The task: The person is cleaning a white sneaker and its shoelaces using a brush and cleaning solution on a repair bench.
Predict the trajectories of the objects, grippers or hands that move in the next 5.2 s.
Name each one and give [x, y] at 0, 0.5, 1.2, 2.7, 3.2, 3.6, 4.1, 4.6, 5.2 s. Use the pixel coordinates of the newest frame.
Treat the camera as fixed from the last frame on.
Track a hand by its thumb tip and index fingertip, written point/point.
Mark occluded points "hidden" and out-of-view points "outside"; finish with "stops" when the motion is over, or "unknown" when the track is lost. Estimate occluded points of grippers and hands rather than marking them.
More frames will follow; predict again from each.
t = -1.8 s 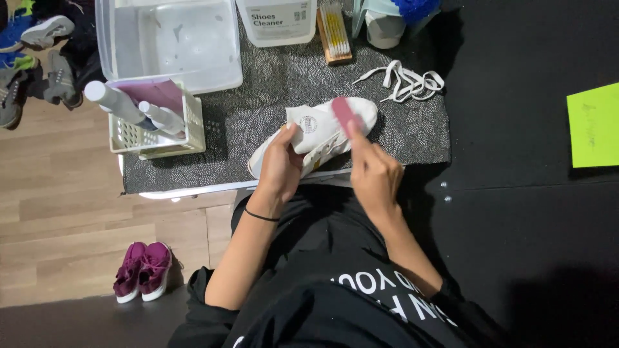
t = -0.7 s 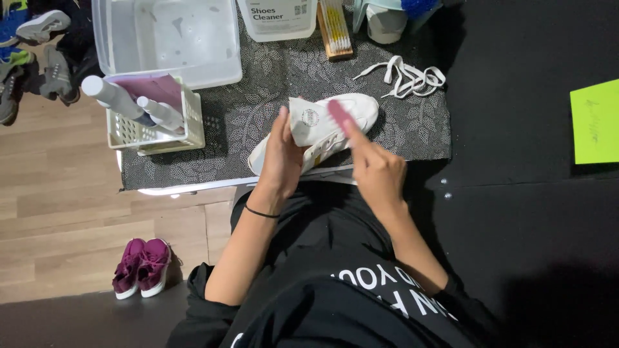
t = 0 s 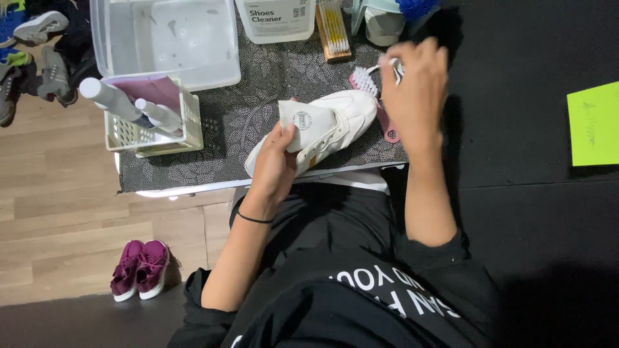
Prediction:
blue cloth: [416, 7] [363, 61] [299, 125] [343, 104] [357, 99] [362, 113] [382, 112] [327, 109] [324, 101]
left hand: [294, 124]/[298, 102] [282, 121]/[288, 106] [284, 124]/[294, 120] [288, 117]/[301, 111] [327, 156]/[334, 139] [332, 157]/[326, 157] [306, 133]/[302, 141] [307, 126]/[297, 145] [303, 152]/[296, 135]

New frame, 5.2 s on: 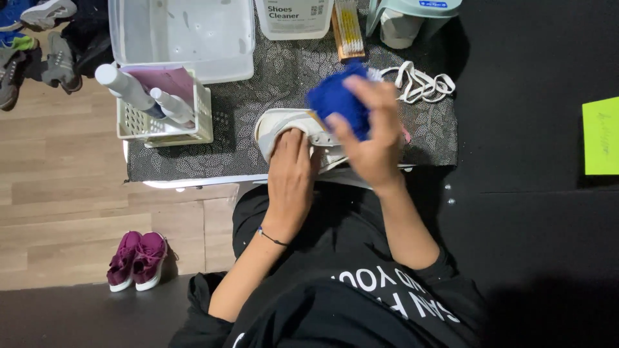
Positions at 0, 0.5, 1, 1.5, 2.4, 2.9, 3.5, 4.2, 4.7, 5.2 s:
white sneaker with yellow and grey stripes: [323, 138] [325, 137] [325, 138] [341, 142] [339, 140] [340, 141] [329, 145] [329, 146] [327, 136] [332, 132]
blue cloth: [340, 100] [355, 127] [344, 126] [284, 142] [293, 147] [303, 139] [336, 132] [380, 128] [391, 127] [404, 130]
left hand: [313, 150]/[307, 133] [312, 150]/[311, 143] [312, 153]/[314, 156] [316, 174]/[321, 174] [325, 171]/[325, 173] [327, 174]/[325, 176] [326, 168]/[323, 170] [317, 165]/[313, 169] [312, 152]/[305, 165] [328, 172]/[310, 149]
right hand: [333, 115]/[349, 85] [349, 134]/[342, 117] [342, 141]/[331, 125] [289, 158]/[264, 136] [302, 155]/[283, 163] [314, 151]/[287, 145] [338, 139]/[325, 124] [385, 128]/[376, 111] [391, 141]/[386, 118] [403, 140]/[398, 108]

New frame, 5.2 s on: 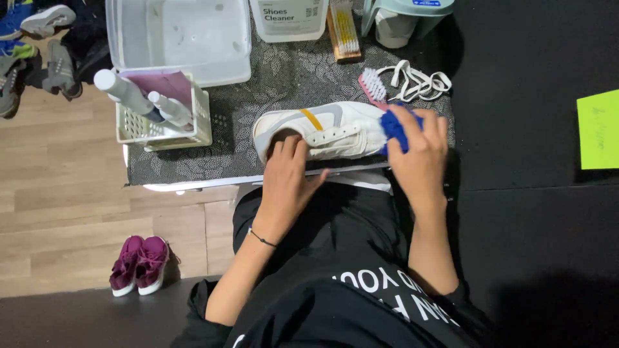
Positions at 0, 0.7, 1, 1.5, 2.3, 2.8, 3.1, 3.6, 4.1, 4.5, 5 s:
white sneaker with yellow and grey stripes: [327, 132] [301, 134] [289, 120] [283, 129] [285, 125] [287, 122] [290, 119] [299, 122] [295, 108] [284, 111] [272, 112]
blue cloth: [399, 129] [346, 120] [291, 131] [288, 121] [324, 116] [282, 170] [274, 159] [293, 175] [285, 162] [278, 202] [299, 106]
left hand: [325, 172]/[306, 150] [288, 157]/[276, 157] [267, 124]/[271, 132] [265, 124]/[271, 139] [268, 115]/[278, 132] [268, 114]/[281, 126] [272, 115]/[282, 128] [268, 173]/[272, 167] [267, 149]/[286, 117] [268, 147]/[276, 112] [265, 147]/[265, 111]
right hand: [398, 138]/[391, 107] [340, 124]/[341, 103] [292, 139]/[308, 120] [287, 134]/[277, 118] [310, 132]/[297, 117] [284, 177]/[269, 174] [273, 170]/[258, 159] [289, 186]/[277, 178] [281, 182]/[267, 168] [281, 212]/[274, 218] [304, 120]/[295, 119]

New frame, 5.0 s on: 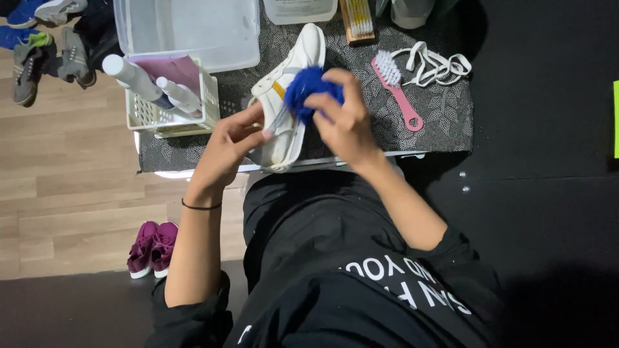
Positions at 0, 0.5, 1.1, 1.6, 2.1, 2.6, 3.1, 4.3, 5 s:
white sneaker with yellow and grey stripes: [284, 100] [301, 111] [311, 118] [309, 118] [303, 117] [306, 116] [302, 119] [285, 109] [282, 96]
blue cloth: [312, 93] [337, 49] [344, 54] [354, 66] [333, 67] [350, 33] [345, 86] [322, 69] [286, 168]
left hand: [277, 135]/[277, 98] [285, 149]/[293, 121] [311, 167]/[297, 162] [311, 157]/[296, 155] [309, 154]/[301, 157] [310, 154]/[302, 159] [309, 154]/[297, 154] [276, 127]/[258, 149] [268, 115]/[257, 140]
right hand: [317, 108]/[308, 107] [344, 66]/[333, 53] [345, 66]/[335, 45] [361, 77]/[350, 49] [345, 67]/[337, 40] [356, 35]/[357, 20] [349, 89]/[353, 83] [320, 91]/[327, 62] [293, 171]/[284, 154]

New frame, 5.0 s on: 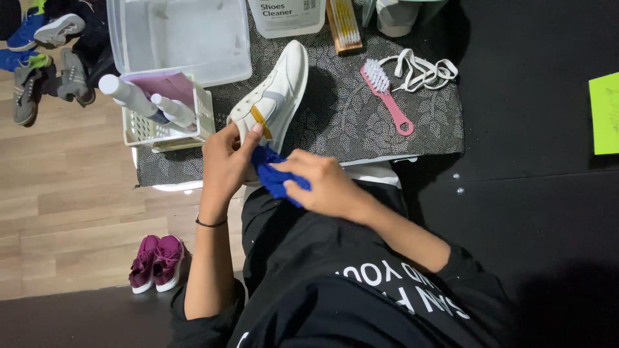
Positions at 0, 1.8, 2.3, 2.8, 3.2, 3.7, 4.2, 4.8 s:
white sneaker with yellow and grey stripes: [271, 104] [294, 98] stops
pink scrub brush: [386, 98] [386, 98] [386, 98] [386, 98] [386, 98] [384, 102] [391, 80] [379, 77]
blue cloth: [279, 174] outside stops
left hand: [258, 123]/[249, 148] [304, 123]/[286, 136] [318, 123]/[297, 129] [326, 133]/[304, 122] [327, 134]/[283, 91] [308, 131]/[279, 108] [313, 154]/[300, 146] [306, 153]/[306, 136]
right hand: [286, 177]/[276, 161] [464, 224]/[452, 179] unknown

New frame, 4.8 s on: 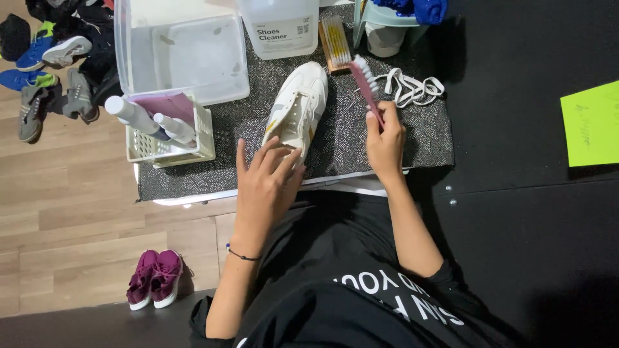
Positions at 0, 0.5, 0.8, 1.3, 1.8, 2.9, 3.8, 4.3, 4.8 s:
white sneaker with yellow and grey stripes: [295, 118] [293, 124] [282, 118] [275, 123] [284, 130] [303, 132] [391, 98] [379, 95] [379, 95]
pink scrub brush: [369, 95] [376, 97] [379, 93] [379, 95] [363, 103] [402, 88] [496, 108] [409, 92] [323, 94]
white shoelace: [411, 88] [411, 88] [411, 88] [411, 88] [411, 88] [407, 90] [426, 130] [369, 115] [303, 124]
left hand: [302, 167]/[301, 151] [288, 186]/[280, 170] [278, 166]/[268, 162] [285, 180]/[270, 161] [281, 198]/[291, 192] [266, 196]/[284, 190] [342, 152]/[363, 146] [339, 147]/[355, 135] [298, 161]/[306, 150]
right hand: [373, 113]/[371, 112] [378, 110]/[377, 109] [381, 108]/[378, 115] [380, 109]/[379, 113] [364, 114]/[367, 107] [387, 97]/[416, 75] [444, 129]/[434, 128] [385, 114]/[368, 128] [324, 107]/[327, 126]

